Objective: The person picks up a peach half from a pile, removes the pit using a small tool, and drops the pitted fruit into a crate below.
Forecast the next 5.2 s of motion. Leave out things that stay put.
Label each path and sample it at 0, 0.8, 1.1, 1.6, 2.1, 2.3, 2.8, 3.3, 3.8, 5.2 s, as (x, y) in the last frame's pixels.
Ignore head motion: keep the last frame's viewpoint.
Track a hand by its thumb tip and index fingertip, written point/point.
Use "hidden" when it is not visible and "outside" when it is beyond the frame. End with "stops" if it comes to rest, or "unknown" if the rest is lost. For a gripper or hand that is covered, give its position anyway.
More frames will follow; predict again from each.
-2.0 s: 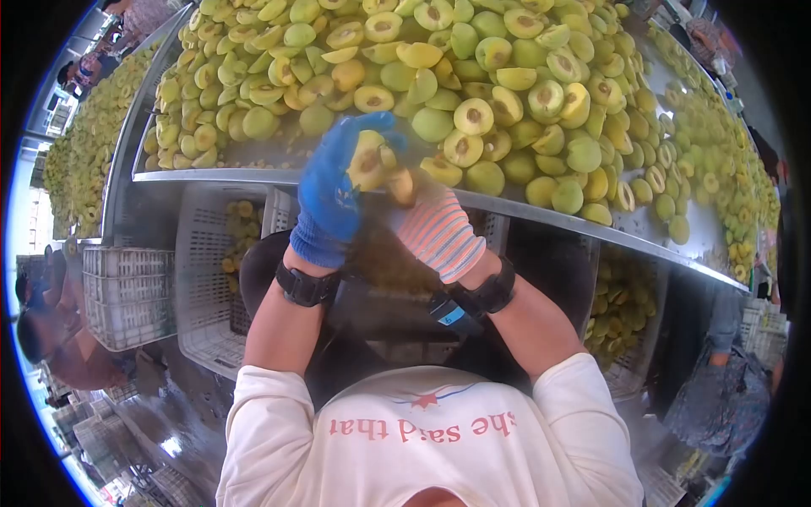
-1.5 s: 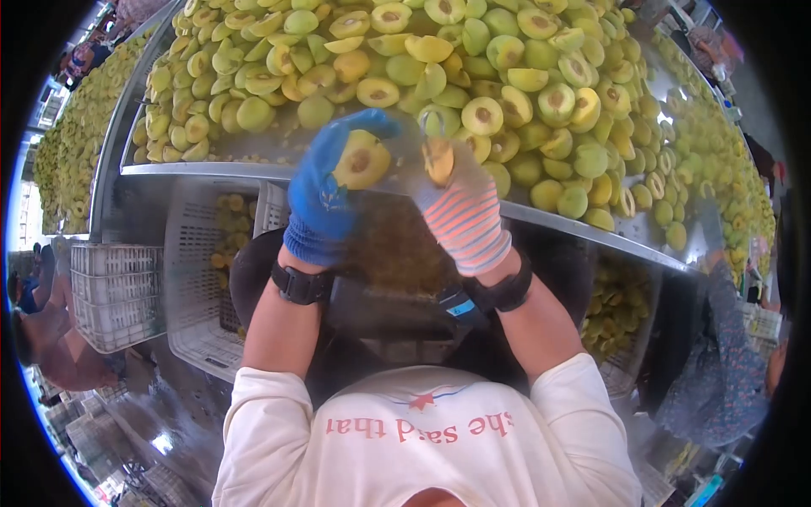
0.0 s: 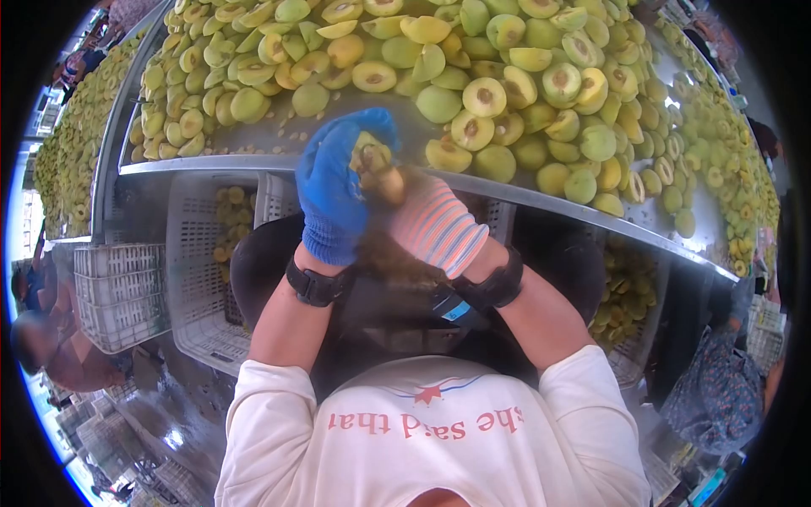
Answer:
small wooden-handled pitting tool: (389, 183) (390, 194) (387, 197) (379, 212) (376, 222) (376, 224) (410, 251) (409, 207) (397, 163) (402, 179)
yellow-green peach half: (370, 157) (371, 160) (378, 163) (377, 186) (371, 204) (375, 194) (212, 222) hidden hidden hidden
yellow-green peach half: (310, 99) (310, 99) (310, 99) (310, 99) (310, 99) (310, 99) (310, 99) (310, 70) (373, 136) (380, 157)
left hand: (378, 142)/(380, 127) (365, 132)/(397, 132) (384, 123)/(401, 142) (399, 153)/(407, 162) (394, 176)/(399, 190) (377, 159)/(405, 169) (194, 186)/(188, 167) (318, 85)/(281, 76) (377, 123)/(388, 99) (380, 132)/(402, 127)
right hand: (383, 201)/(382, 193) (374, 242)/(372, 239) (370, 236)/(381, 240) (361, 243)/(369, 240) (365, 265)/(366, 261) (371, 277)/(370, 269) (413, 289)/(413, 262) (400, 241)/(400, 217) (384, 192)/(392, 172) (406, 197)/(413, 182)

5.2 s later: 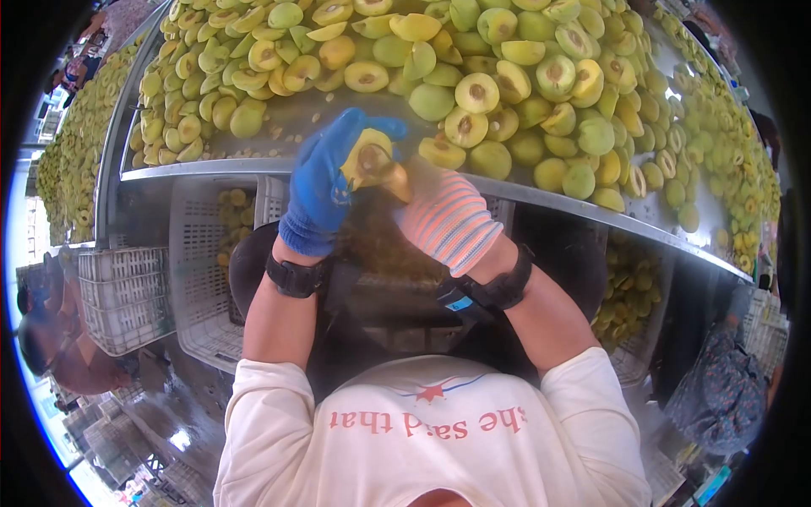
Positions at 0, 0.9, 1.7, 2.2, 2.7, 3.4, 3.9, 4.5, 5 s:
small wooden-handled pitting tool: (394, 179) (385, 178) (382, 184) (380, 200) (372, 217) (395, 222) (466, 228) (439, 214) (405, 222)
yellow-green peach half: (367, 157) (361, 157) (365, 162) (370, 168) (376, 186) (304, 222) (230, 251) hidden hidden
yellow-green peach half: (247, 119) (247, 119) (247, 119) (247, 119) (247, 119) (247, 119) (247, 119) (247, 119) (218, 105)
left hand: (365, 133)/(390, 127) (360, 146)/(364, 128) (361, 149)/(377, 132) (364, 135)/(386, 146) (387, 131)/(398, 155) (275, 155)/(344, 148) (187, 184)/(226, 185) (384, 147)/(386, 140) (235, 115)/(218, 110)
right hand: (398, 196)/(405, 181) (393, 194)/(394, 183) (384, 205)/(378, 193) (392, 264)/(373, 253) (356, 262)/(371, 269) (393, 240)/(394, 228) (488, 235)/(488, 230) (452, 226)/(458, 206) (414, 230)/(420, 212)

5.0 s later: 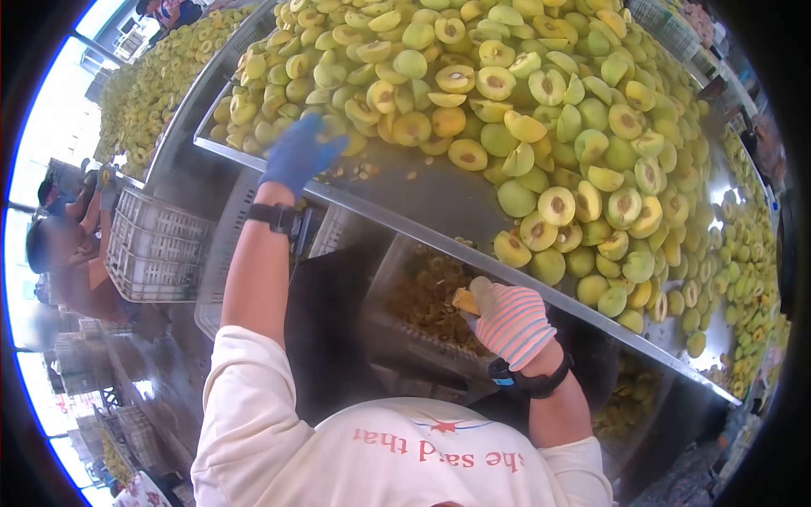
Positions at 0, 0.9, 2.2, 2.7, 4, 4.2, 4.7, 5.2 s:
small wooden-handled pitting tool: (466, 300) (531, 263) (474, 312) (506, 281) (477, 260) (477, 259) (458, 267) (457, 270)
yellow-green peach half: (331, 131) (500, 255) (385, 244) hidden hidden hidden hidden hidden
yellow-green peach half: hidden (421, 211) hidden (416, 171) (461, 239) (468, 244) (462, 244) (472, 251)
left hand: (340, 143)/(322, 129) (509, 249)/(518, 208) (370, 215)/(400, 199) (418, 187)/(416, 142) (473, 231)/(475, 200) (476, 234)/(479, 205) (466, 227)/(461, 217) (476, 205)/(489, 234)
right hand: (471, 310)/(482, 297) (500, 263)/(490, 255) (473, 328)/(482, 319) (490, 298)/(505, 279) (458, 277)/(470, 269) (465, 275)/(474, 267) (439, 287)/(429, 270) (437, 305)/(423, 291)

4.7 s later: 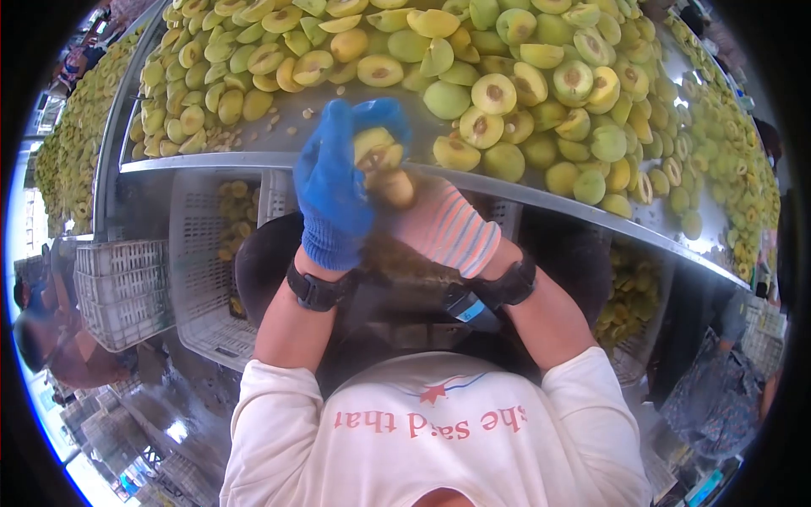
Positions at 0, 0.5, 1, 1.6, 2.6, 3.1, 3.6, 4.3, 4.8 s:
small wooden-handled pitting tool: (395, 186) (396, 191) (390, 191) (382, 199) (454, 245) (429, 236) (379, 238) (415, 148) (442, 164)
yellow-green peach half: (375, 151) (384, 151) (391, 149) (384, 162) (182, 272) hidden hidden hidden hidden
yellow-green peach half: hidden hidden hidden hidden hidden hidden (188, 123) (355, 140) (411, 135)
left hand: (379, 132)/(372, 125) (375, 100)/(410, 132) (375, 110)/(395, 119) (384, 112)/(409, 139) (149, 227)/(177, 218) (400, 144)/(397, 134) (200, 139)/(178, 141) (344, 167)/(359, 68) (428, 119)/(418, 86)
right hand: (381, 215)/(363, 200) (386, 237)/(365, 225) (370, 224)/(354, 208) (357, 242)/(360, 234) (455, 272)/(464, 248) (426, 258)/(438, 228) (378, 257)/(387, 229) (374, 181)/(389, 166) (422, 182)/(442, 165)

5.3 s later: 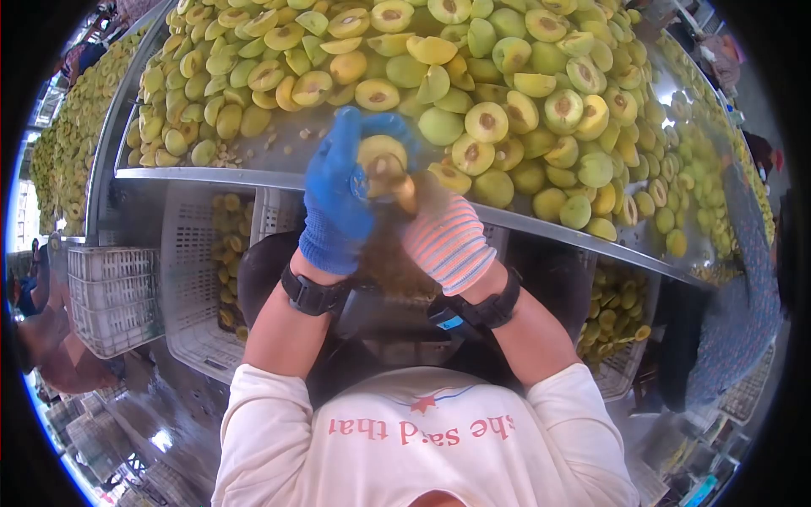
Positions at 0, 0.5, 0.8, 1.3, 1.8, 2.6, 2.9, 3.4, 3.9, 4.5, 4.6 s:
small wooden-handled pitting tool: (402, 189) (378, 194) (379, 191) (378, 208) (382, 236) (408, 245) (419, 257) (392, 232) (375, 208) (381, 228) (392, 236)
yellow-green peach half: (381, 160) (360, 167) (358, 167) (364, 175) (389, 209) hidden hidden hidden hidden hidden hidden
yellow-green peach half: (204, 152) (204, 152) (204, 152) (204, 152) (204, 152) (204, 152) (204, 152) (184, 142) (317, 162) (380, 188) (374, 178)
left hand: (392, 145)/(389, 125) (343, 146)/(367, 139) (360, 155)/(355, 135) (346, 151)/(372, 147) (389, 164)/(425, 176) (309, 184)/(314, 155) (296, 155)/(299, 143) (185, 129)/(188, 112) (298, 133)/(342, 118) (362, 142)/(406, 166) (351, 135)/(394, 148)
right hand: (398, 209)/(408, 195) (376, 211)/(378, 199) (380, 208)/(383, 199) (348, 232)/(351, 221) (374, 281)/(384, 282) (422, 262)/(427, 245) (424, 274)/(431, 252) (382, 258)/(392, 229) (367, 226)/(375, 200) (375, 270)/(376, 272) (387, 284)/(385, 282)

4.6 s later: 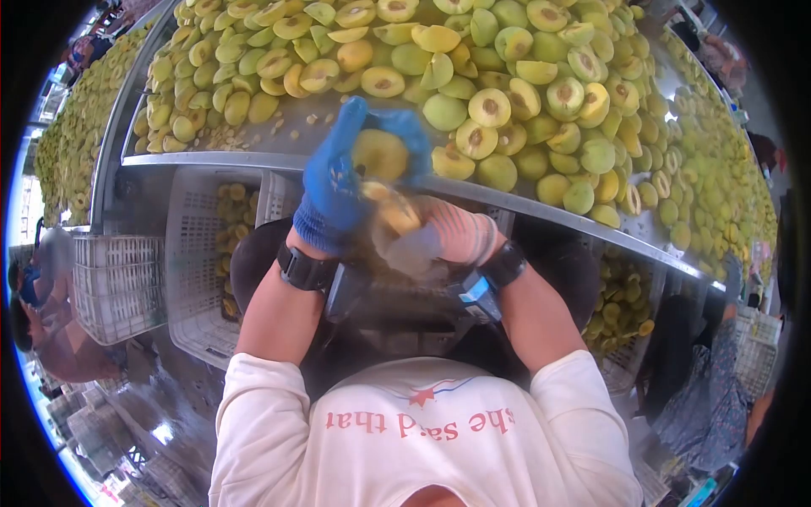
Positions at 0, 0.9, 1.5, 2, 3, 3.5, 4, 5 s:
small wooden-handled pitting tool: (395, 212) (393, 223) (396, 185) (401, 178) (436, 249) (401, 232) (377, 237) (430, 179)
yellow-green peach half: (236, 109) (237, 97) (322, 126) (387, 144) (245, 200) hidden hidden hidden
yellow-green peach half: hidden hidden hidden hidden hidden hidden (223, 113) (399, 143)
left hand: (356, 112)/(399, 127) (246, 103)/(236, 100) (321, 110)/(340, 92) (394, 131)/(392, 118) (242, 190)/(236, 156) (363, 125)/(361, 114) (231, 121)/(220, 109) (418, 124)/(417, 96)
right hand: (390, 259)/(388, 258) (395, 244)/(406, 216) (383, 200)/(400, 181) (386, 198)/(391, 184) (439, 266)/(440, 258) (409, 243)/(418, 225) (382, 247)/(390, 227) (415, 196)/(430, 176)

